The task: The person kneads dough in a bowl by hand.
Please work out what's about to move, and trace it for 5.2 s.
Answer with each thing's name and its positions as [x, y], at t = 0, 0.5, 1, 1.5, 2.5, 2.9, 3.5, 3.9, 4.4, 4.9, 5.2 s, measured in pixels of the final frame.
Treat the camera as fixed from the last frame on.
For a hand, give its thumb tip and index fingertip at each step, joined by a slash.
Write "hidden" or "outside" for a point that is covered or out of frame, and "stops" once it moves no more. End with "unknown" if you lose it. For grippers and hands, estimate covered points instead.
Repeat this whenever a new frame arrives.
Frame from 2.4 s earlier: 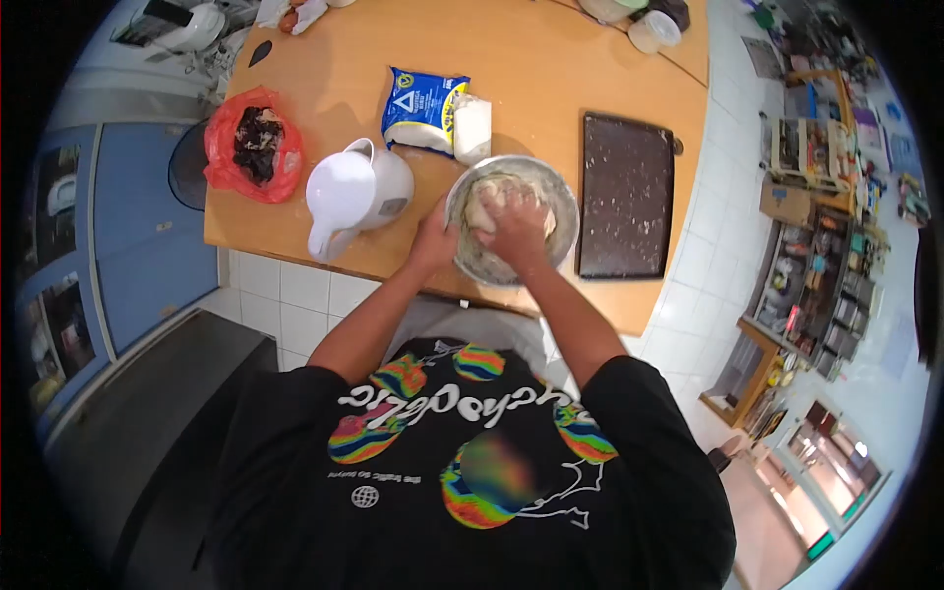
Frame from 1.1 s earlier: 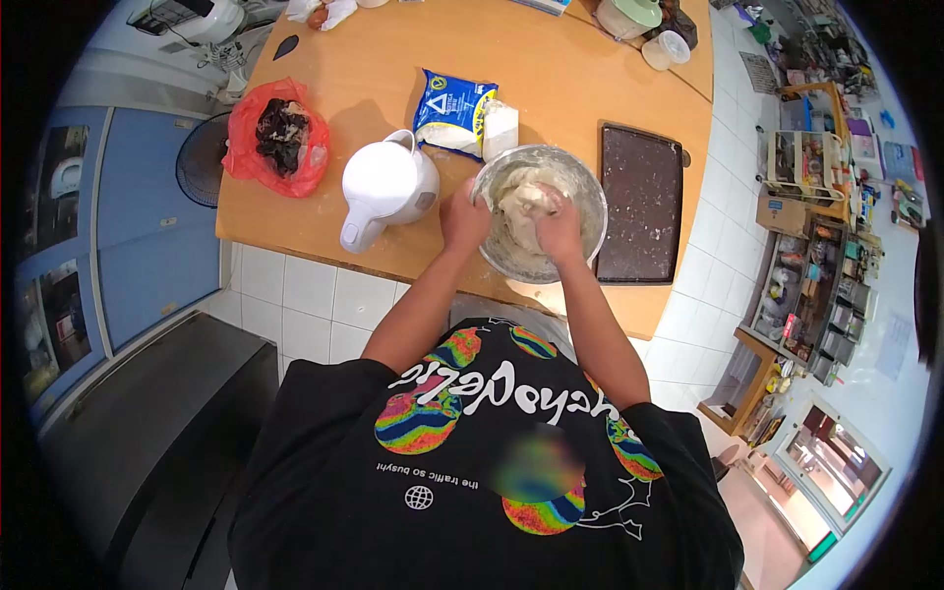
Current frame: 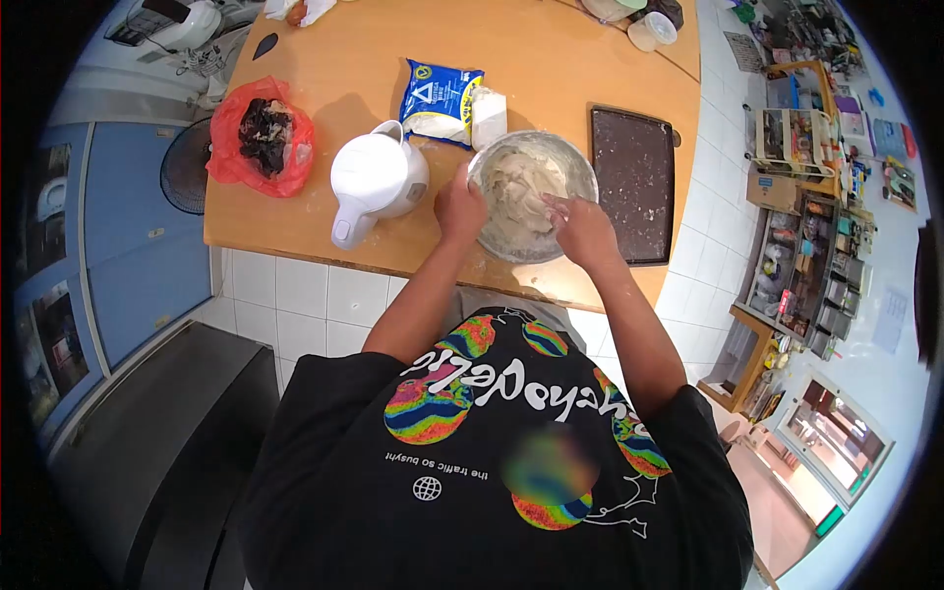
metal mixing bowl: [531, 196] [534, 202] [533, 200] [534, 195] [507, 216] [516, 208] [525, 213] [520, 214] [537, 222] [549, 212] [547, 206]
lump of dough: [528, 192] [530, 191] [536, 190] [528, 187] [524, 221] [526, 222] [521, 204] [528, 207] [548, 211] [540, 207] [542, 200]
left hand: [474, 181]/[470, 161] [474, 185]/[470, 164] [479, 185]/[477, 163] [479, 178]/[479, 162] [459, 189]/[452, 185] [465, 190]/[458, 185] [475, 219]/[466, 190] [469, 220]/[460, 195] [488, 226]/[479, 210] [505, 178]/[503, 163] [498, 177]/[494, 167]
right hand: [553, 215]/[547, 197] [570, 209]/[563, 189] [527, 190]/[533, 161] [502, 188]/[516, 156] [531, 196]/[523, 170] [557, 201]/[552, 179] [537, 231]/[512, 186] [538, 207]/[530, 174] [562, 219]/[563, 189] [518, 195]/[526, 184] [516, 171]/[524, 172]

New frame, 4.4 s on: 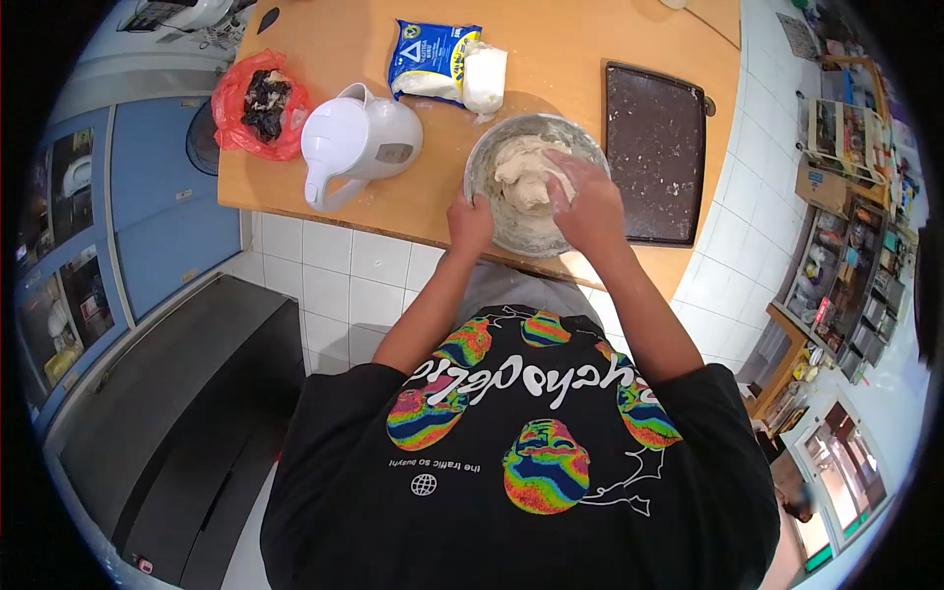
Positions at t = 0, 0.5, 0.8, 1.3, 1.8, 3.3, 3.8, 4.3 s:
metal mixing bowl: [535, 186] [543, 175] [542, 169] [529, 165] [535, 181] [544, 189] [545, 185] [550, 182]
lump of dough: [531, 173] [541, 168] [541, 160] [533, 140] [547, 156] [541, 177] [534, 188] [529, 179]
left hand: [479, 189]/[472, 171] [493, 137]/[494, 121] [488, 136]/[486, 126] [478, 127]/[476, 126] [489, 138]/[480, 140] [495, 152]/[494, 142] stops
right hand: [544, 182]/[548, 148] [512, 156]/[524, 145] [509, 130]/[520, 131] [527, 141]/[513, 104] [534, 173]/[529, 141] [516, 188]/[518, 144] [534, 160]/[540, 145] [546, 186]/[547, 161]

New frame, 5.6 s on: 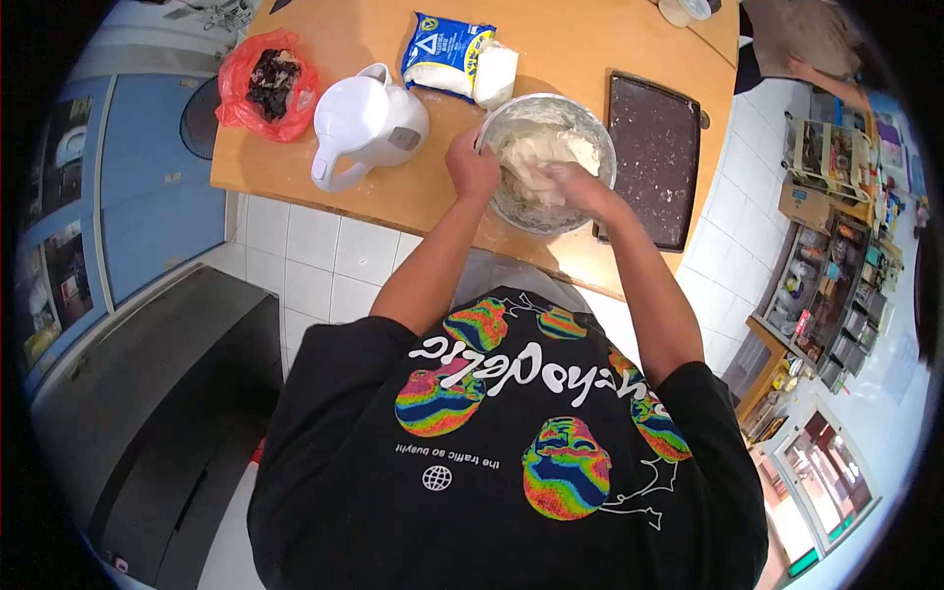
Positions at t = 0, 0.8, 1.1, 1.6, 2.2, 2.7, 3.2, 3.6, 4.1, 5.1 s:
metal mixing bowl: [546, 164] [538, 161] [542, 163] [542, 156] [544, 162] [522, 174] [539, 170] [536, 168] [537, 169] [525, 157]
lump of dough: [547, 165] [534, 160] [536, 162] [537, 163] [538, 176] [523, 176] [526, 181] [524, 183] [522, 183] [522, 162]
left hand: [487, 143]/[483, 127] [478, 147]/[472, 133] [483, 137]/[480, 122] [483, 134]/[481, 116] [486, 134]/[486, 117] [467, 143]/[465, 133] [486, 139]/[486, 126] [474, 141]/[470, 133] [478, 146]/[479, 134] [466, 158]/[461, 156]
right hand: [540, 181]/[533, 170] [530, 174]/[536, 158] [501, 212]/[517, 190] [596, 174]/[587, 138] [528, 168]/[517, 141] [535, 207]/[533, 172] [557, 185]/[544, 164] [548, 189]/[533, 171] [533, 202]/[507, 166] [562, 142]/[544, 124]

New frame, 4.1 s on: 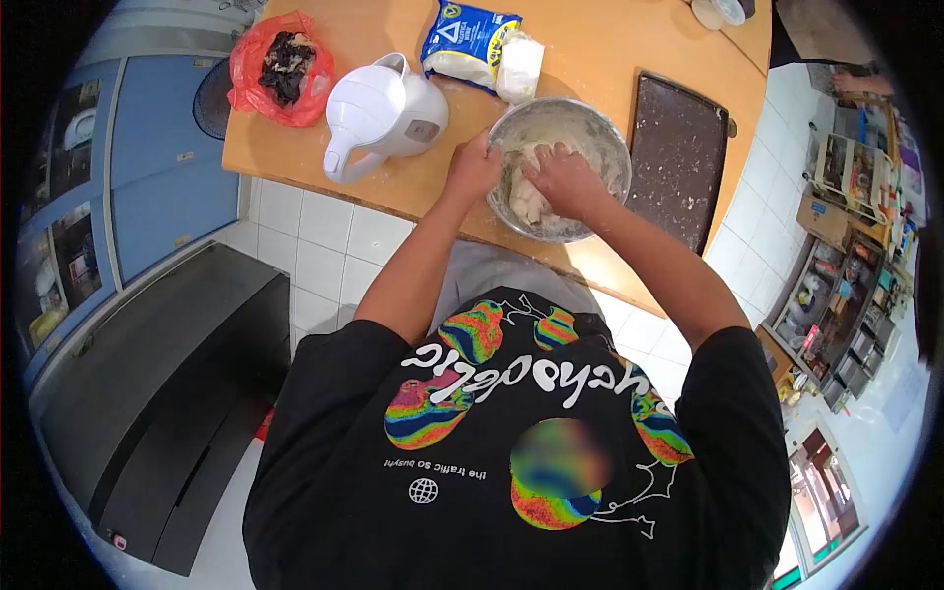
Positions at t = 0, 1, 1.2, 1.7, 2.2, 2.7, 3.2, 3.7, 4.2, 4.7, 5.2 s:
metal mixing bowl: [558, 170] [546, 155] [549, 155] [548, 159] [544, 165] [545, 166] [550, 177] [549, 176] [557, 186] [563, 179] [545, 191]
lump of dough: [541, 183] [543, 165] [542, 164] [537, 150] [541, 162] [526, 157] [547, 174] [543, 172] [556, 186] [563, 174] [545, 186]
left hand: [498, 142]/[500, 128] [485, 153]/[480, 150] [485, 146]/[480, 141] [485, 148]/[482, 125] [481, 151]/[480, 128] [481, 151]/[480, 130] [489, 159]/[489, 147] [488, 152]/[486, 133] [503, 153]/[500, 138] [496, 153]/[493, 138] [483, 169]/[479, 156]
right hand: [552, 203]/[527, 164] [586, 146]/[569, 125] [571, 172]/[526, 171] [535, 160]/[553, 123] [579, 148]/[563, 113] [530, 181]/[524, 138] [580, 152]/[565, 130] [536, 184]/[534, 145] [540, 234]/[545, 201] [562, 213]/[552, 184] [559, 228]/[538, 201]

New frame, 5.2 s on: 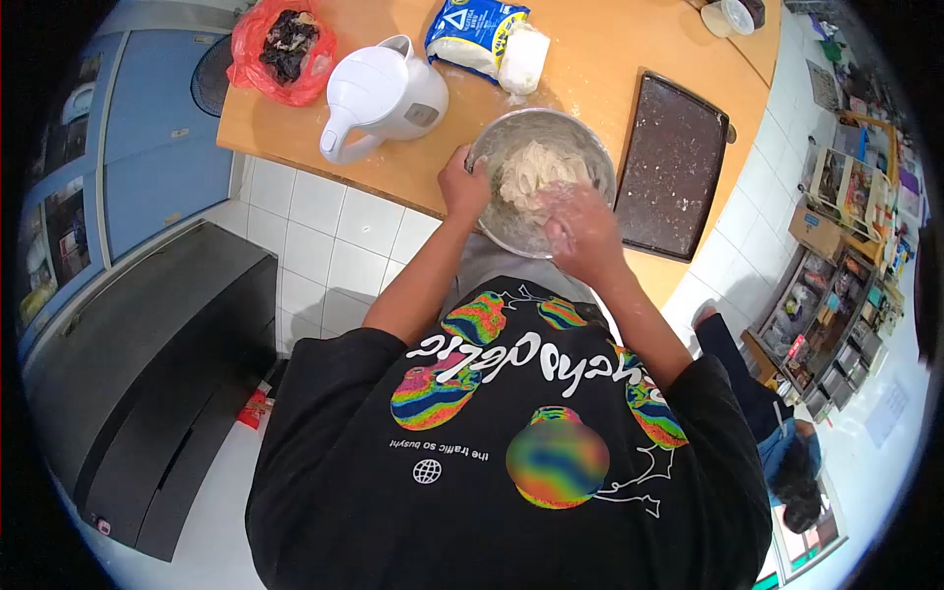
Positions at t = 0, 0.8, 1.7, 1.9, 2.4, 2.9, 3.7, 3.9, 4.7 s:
metal mixing bowl: [541, 183] [552, 182] [551, 177] [549, 178] [544, 166] [547, 164] [545, 168] [548, 169] [554, 168]
left hand: [481, 157]/[477, 144] [496, 160]/[496, 140] [493, 154]/[494, 136] [487, 158]/[488, 140] [488, 155]/[489, 137] [503, 116]/[504, 108] [502, 123]/[500, 112] [500, 128]/[494, 122] [500, 133]/[497, 124]
right hand: [554, 220]/[535, 191] [556, 180]/[561, 146] [547, 165]/[546, 135] [567, 183]/[550, 156] [584, 182]/[584, 151] [530, 169]/[555, 130] [527, 167]/[555, 140] [555, 186]/[552, 150] [559, 191]/[560, 169]

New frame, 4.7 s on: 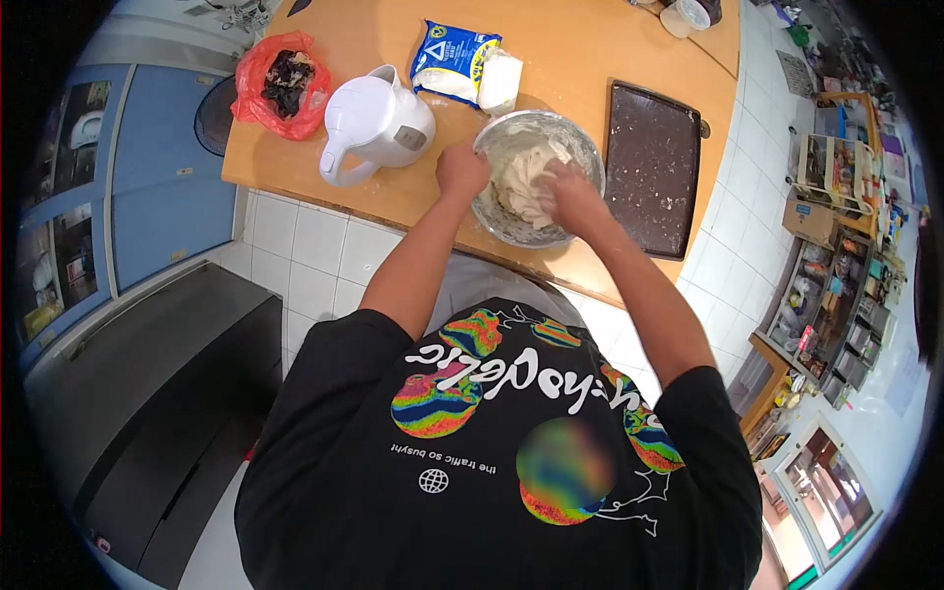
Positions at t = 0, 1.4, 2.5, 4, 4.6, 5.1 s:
metal mixing bowl: [537, 178] [535, 180] [522, 185] stops
lump of dough: [535, 183] [534, 184] [520, 187] [520, 187] [519, 175] [512, 175]
left hand: [483, 151]/[480, 143] [481, 146]/[484, 127] [464, 175]/[461, 148] [467, 182]/[461, 168] [464, 158]/[462, 144] [465, 160]/[466, 153]
right hand: [543, 199]/[542, 178] [527, 158]/[522, 147] [557, 144]/[554, 95] [531, 140]/[523, 104] [507, 195]/[501, 160] [508, 192]/[542, 162]

